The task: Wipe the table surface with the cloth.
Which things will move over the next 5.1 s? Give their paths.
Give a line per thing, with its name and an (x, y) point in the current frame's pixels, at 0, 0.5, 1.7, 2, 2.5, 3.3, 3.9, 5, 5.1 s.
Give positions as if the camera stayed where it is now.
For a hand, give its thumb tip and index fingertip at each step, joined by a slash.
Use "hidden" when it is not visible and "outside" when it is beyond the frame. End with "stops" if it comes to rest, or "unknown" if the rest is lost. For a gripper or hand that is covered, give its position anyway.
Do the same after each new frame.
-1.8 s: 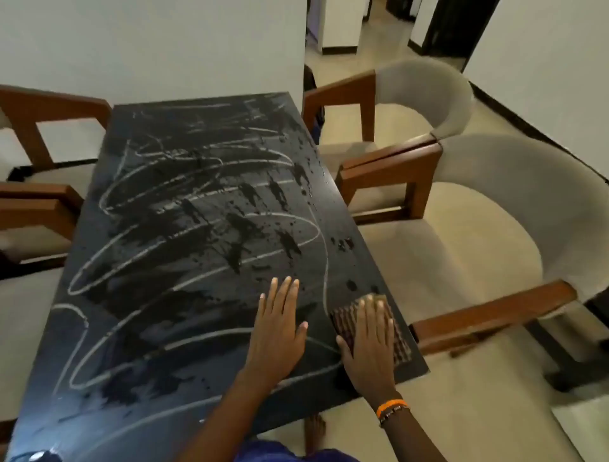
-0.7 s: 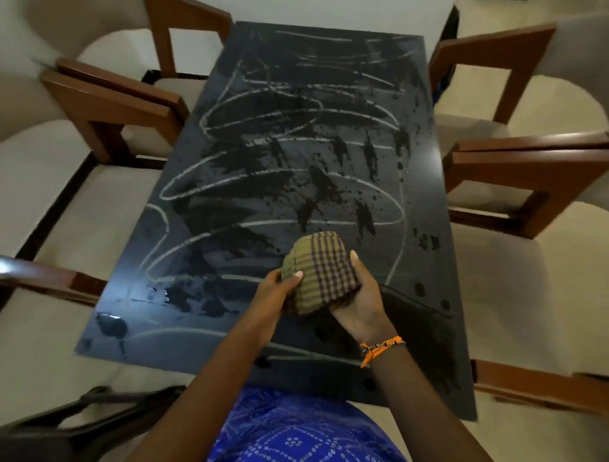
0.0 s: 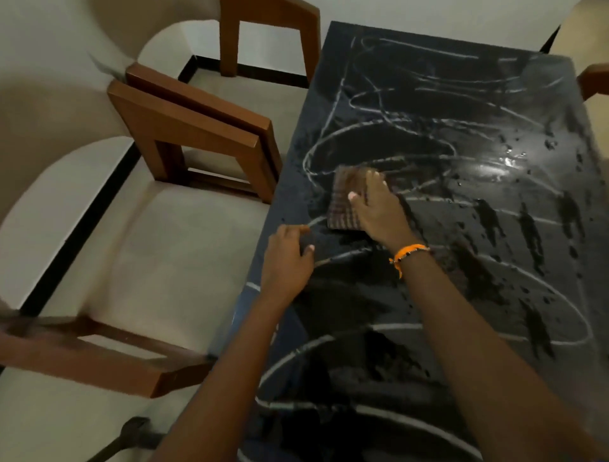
checkered cloth: (356, 198) (305, 168) (328, 145) (460, 168) (391, 174) (590, 203) (549, 206) (290, 172) (288, 159)
left hand: (309, 245)/(306, 229) (282, 224)/(265, 193) (325, 219)/(299, 177) (348, 213)/(332, 174) (378, 227)/(358, 182) (450, 257)/(438, 214) (451, 256)/(439, 224) (255, 223)/(249, 199) (252, 229)/(255, 209)
right hand: (350, 192)/(367, 171) (279, 178)/(288, 151) (315, 159)/(316, 133) (447, 173)/(462, 151) (372, 188)/(375, 161) (562, 195)/(586, 179) (525, 218)/(532, 191) (270, 190)/(270, 167) (271, 176)/(270, 152)

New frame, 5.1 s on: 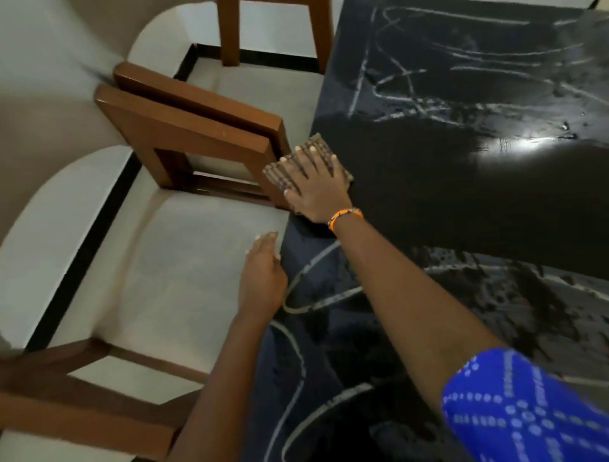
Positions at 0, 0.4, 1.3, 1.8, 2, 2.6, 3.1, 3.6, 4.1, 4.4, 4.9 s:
checkered cloth: (307, 169) (303, 234) (348, 264) (450, 286) outside (488, 288) outside outside outside (542, 335) (303, 269)
left hand: (271, 256)/(273, 231) (273, 277)/(258, 246) (266, 295)/(259, 275) (363, 317)/(351, 269) (425, 345)/(424, 297) (446, 359)/(461, 299) outside outside outside (470, 356)/(472, 313) (263, 329)/(260, 293)
right hand: (289, 190)/(286, 161) (287, 265)/(283, 226) (311, 277)/(324, 234) (425, 308)/(425, 265) (578, 325)/(588, 288) (458, 306)/(456, 268) outside outside outside (495, 337)/(521, 298) (278, 304)/(271, 266)

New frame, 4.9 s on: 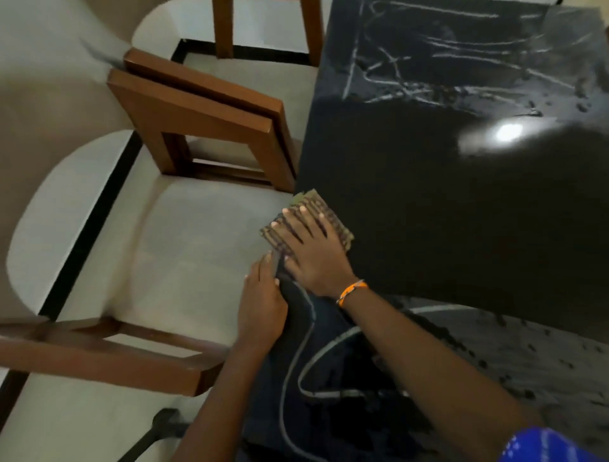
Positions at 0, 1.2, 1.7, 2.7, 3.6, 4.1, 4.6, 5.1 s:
checkered cloth: (307, 228) (481, 294) (331, 294) outside outside outside (527, 390) (310, 328)
left hand: (275, 278)/(270, 249) (275, 313)/(266, 285) (272, 327)/(267, 294) (526, 401)/(523, 358) outside (607, 431)/outside (455, 401)/(469, 362) (260, 385)/(255, 344)
right hand: (287, 258)/(279, 227) (451, 304)/(464, 266) (300, 316)/(308, 273) outside outside outside (482, 394)/(509, 358) (280, 361)/(283, 313)

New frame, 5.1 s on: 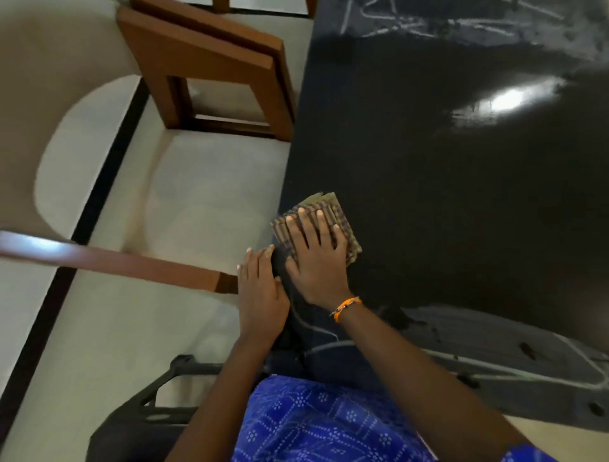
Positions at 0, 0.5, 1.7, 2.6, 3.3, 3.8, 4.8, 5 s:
checkered cloth: (316, 231) (313, 176) (439, 277) (339, 308) (290, 334) (340, 357) (509, 385) (438, 362)
left hand: (274, 277)/(268, 244) (258, 286)/(268, 264) (263, 299)/(266, 287) (250, 345)/(262, 335) (242, 368)/(253, 365) (296, 403)/(308, 396) (387, 410)/(396, 394) (385, 415)/(392, 386)
right hand: (291, 259)/(291, 221) (292, 197)/(290, 164) (409, 278)/(425, 249) (321, 333)/(315, 295) (255, 362)/(264, 315) (331, 394)/(312, 359) (463, 383)/(488, 348) (399, 379)/(408, 339)

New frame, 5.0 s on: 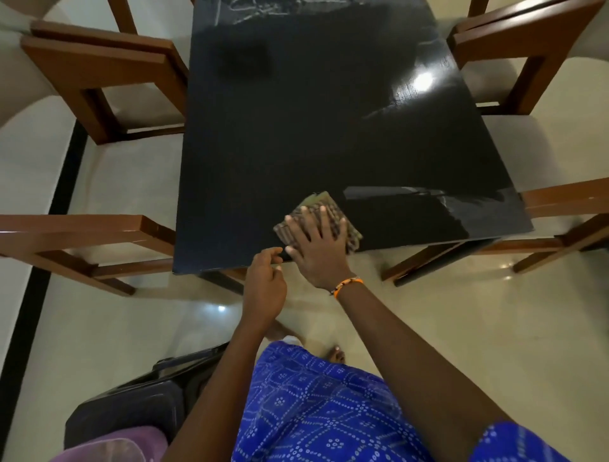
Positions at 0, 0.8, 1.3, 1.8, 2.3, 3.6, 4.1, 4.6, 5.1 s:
checkered cloth: (318, 227) (420, 197) (402, 184) (488, 188) (461, 108) (454, 90) (496, 185) (480, 227) (466, 229)
left hand: (276, 266)/(281, 248) (318, 225)/(322, 210) (344, 197)/(352, 182) (406, 176)/(416, 161) (428, 124)/(429, 115) (435, 133)/(432, 118) (429, 199)/(432, 181) (404, 254)/(410, 235) (403, 265)/(409, 258)
right hand: (291, 247)/(292, 217) (388, 200)/(400, 175) (383, 203)/(381, 182) (461, 188)/(473, 170) (443, 116)/(449, 96) (436, 101)/(444, 78) (476, 190)/(489, 166) (446, 231)/(467, 206) (450, 254)/(444, 227)

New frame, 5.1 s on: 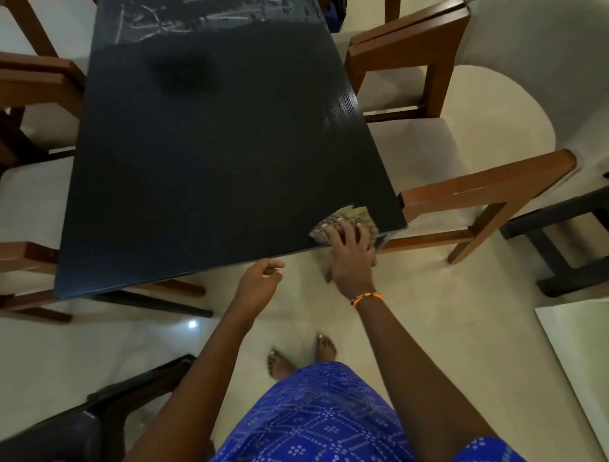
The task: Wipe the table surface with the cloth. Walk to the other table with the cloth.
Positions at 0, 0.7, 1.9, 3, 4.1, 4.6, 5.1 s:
checkered cloth: (346, 231) (369, 246) outside (235, 258) (443, 238) (302, 245) (146, 280)
left hand: (280, 270)/(287, 262) (288, 286)/(295, 280) (18, 366)/(35, 357) (180, 284)/(190, 281) (282, 276)/(283, 268) (209, 290)/(207, 280) (91, 306)/(98, 295)
right hand: (334, 256)/(328, 230) (374, 243)/(384, 236) outside (240, 290)/(225, 257) (441, 241)/(459, 236) (290, 250)/(312, 236) (130, 295)/(148, 264)

